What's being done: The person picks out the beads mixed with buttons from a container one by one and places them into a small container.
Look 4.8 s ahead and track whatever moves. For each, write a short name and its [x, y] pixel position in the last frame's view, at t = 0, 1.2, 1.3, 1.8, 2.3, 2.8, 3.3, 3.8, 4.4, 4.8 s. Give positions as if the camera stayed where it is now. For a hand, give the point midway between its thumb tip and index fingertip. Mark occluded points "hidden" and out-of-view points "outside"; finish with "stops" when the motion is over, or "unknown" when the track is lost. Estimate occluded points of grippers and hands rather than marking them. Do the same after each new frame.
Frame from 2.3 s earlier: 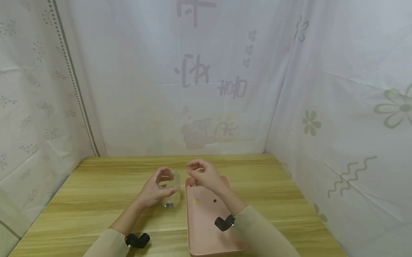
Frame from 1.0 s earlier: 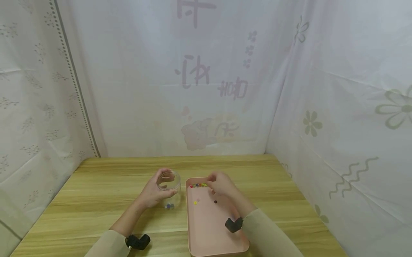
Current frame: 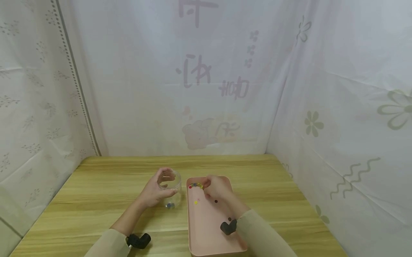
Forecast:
small amber-brown bead: [204, 185] [200, 180] [200, 179] [198, 177] [198, 173] [195, 166] [188, 164] [182, 166] [177, 170] [173, 175]
right hand: [211, 190] [208, 182] [207, 181] [205, 178] [205, 172] [201, 166] [194, 165] [188, 167] [183, 172] [180, 176]

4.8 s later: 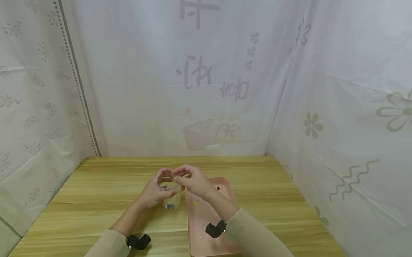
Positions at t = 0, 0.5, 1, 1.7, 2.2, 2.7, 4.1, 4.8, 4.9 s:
small amber-brown bead: [173, 176] [170, 187] [176, 205] stops
right hand: [180, 177] [180, 179] [189, 174] [201, 174] [203, 176] [203, 186] [205, 193] [207, 187] [207, 185]

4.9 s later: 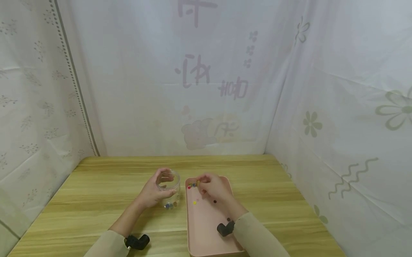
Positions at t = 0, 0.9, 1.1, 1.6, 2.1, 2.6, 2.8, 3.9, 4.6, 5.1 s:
small yellow-green bead: [198, 181] [198, 174] [199, 173] [198, 170] [194, 168] [186, 169] [183, 170] [171, 178] hidden hidden
right hand: [206, 183] [206, 176] [205, 174] [204, 171] [200, 170] [192, 171] [189, 172] [177, 179] [182, 176] [192, 172]

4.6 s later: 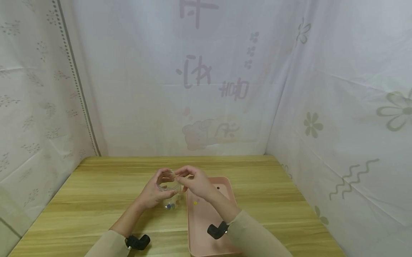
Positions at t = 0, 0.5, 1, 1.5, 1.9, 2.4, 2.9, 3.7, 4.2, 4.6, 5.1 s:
right hand: [183, 177] [193, 174] [199, 174] [204, 174] [203, 179] [206, 184] [205, 188] [206, 190] [204, 187] [202, 181] [203, 179]

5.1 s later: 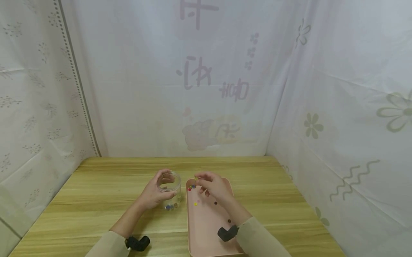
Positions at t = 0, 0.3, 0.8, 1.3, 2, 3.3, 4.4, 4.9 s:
small orange-yellow bead: [196, 179] [196, 176] [195, 171] [191, 165] [181, 165] [175, 176] hidden hidden
right hand: [203, 179] [204, 177] [201, 172] [196, 165] [186, 167] [183, 177] [199, 174] [208, 174]

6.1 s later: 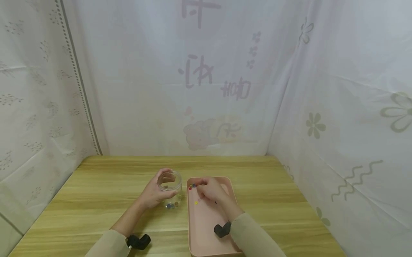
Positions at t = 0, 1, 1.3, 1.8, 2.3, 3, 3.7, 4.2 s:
small blue-grey bead: [194, 186] [192, 188] [193, 187] [196, 183] [199, 177] [200, 173] [192, 168] [185, 168]
right hand: [203, 187] [199, 192] [200, 190] [202, 183] [206, 177] [206, 173] [197, 169] [191, 170]

